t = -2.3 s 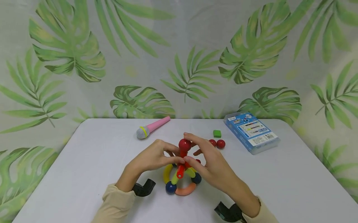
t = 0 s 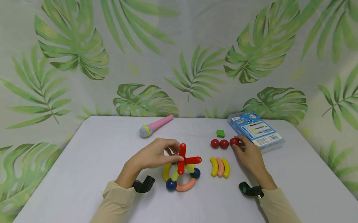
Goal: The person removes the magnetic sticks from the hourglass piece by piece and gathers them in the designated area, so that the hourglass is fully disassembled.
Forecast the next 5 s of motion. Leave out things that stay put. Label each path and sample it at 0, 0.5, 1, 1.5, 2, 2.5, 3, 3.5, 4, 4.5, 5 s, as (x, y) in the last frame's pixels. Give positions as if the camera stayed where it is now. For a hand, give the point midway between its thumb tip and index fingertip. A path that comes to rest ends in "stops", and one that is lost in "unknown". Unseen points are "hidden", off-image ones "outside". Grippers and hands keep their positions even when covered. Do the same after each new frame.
red magnetic stick: (193, 160) (193, 160) (193, 160) (193, 160) (194, 165) (193, 172) (197, 162) (214, 168) (220, 183) (219, 183) (218, 186)
colorful magnetic ring base: (181, 177) (181, 177) (181, 177) (181, 177) (181, 177) (180, 175) (177, 168) stops
right hand: (236, 141) (239, 137) (226, 134) (196, 156) (193, 165) (192, 170) (199, 160) (213, 165) (221, 181) (218, 185) (219, 189)

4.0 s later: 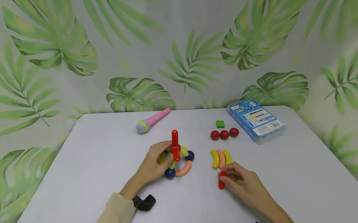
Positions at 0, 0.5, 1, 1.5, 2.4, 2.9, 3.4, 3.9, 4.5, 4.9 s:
red magnetic stick: (177, 155) (177, 155) (177, 155) (177, 155) (177, 155) (176, 154) (180, 152) (191, 146) (224, 156) (227, 173)
right hand: (222, 175) (219, 179) (221, 183) (219, 185) (213, 163) (182, 158) (183, 155) (196, 146) (229, 154) (231, 167)

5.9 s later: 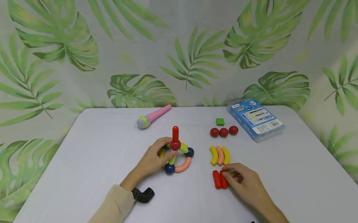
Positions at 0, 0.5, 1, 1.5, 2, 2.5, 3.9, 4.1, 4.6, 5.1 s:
red magnetic stick: (176, 133) (176, 133) (176, 133) (176, 133) (175, 135) (178, 144) (214, 156) (222, 159) (232, 168) (230, 178)
right hand: (225, 172) (225, 172) (224, 164) (198, 145) (178, 138) (180, 144) (215, 152) (223, 154) (234, 163) (230, 170)

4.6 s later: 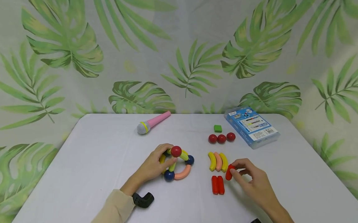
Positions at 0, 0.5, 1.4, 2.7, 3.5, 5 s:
red magnetic stick: (230, 172) (228, 183) (226, 184) hidden hidden hidden
right hand: (232, 167) (228, 174) (226, 182) (178, 153) stops

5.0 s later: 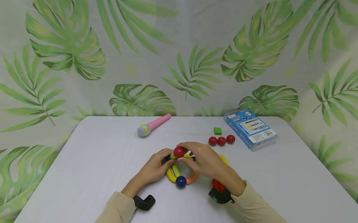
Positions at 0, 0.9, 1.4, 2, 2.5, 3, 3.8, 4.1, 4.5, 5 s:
red magnetic ball: (179, 152) (185, 144) (205, 138) (206, 137) (204, 141) stops
light green magnetic stick: (188, 157) (188, 157) (188, 157) (188, 157) (188, 157) (188, 157) (186, 161) (186, 161) (190, 156) (194, 152)
right hand: (180, 153) (186, 145) (206, 139) (208, 137) (207, 140) (207, 140) (190, 161) (189, 161) (192, 157) (196, 152)

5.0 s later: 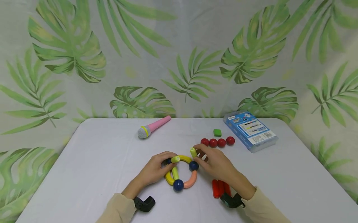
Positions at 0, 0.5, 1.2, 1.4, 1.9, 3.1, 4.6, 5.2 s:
light green magnetic stick: (194, 153) (217, 161) (233, 184) (232, 186) (232, 187) hidden hidden hidden
light green magnetic stick: (175, 173) (175, 173) (175, 173) (175, 173) (175, 173) (178, 176) (188, 165) (191, 163)
right hand: (195, 154) (217, 162) (232, 183) (231, 185) (231, 184) (181, 177) (189, 161) (191, 161)

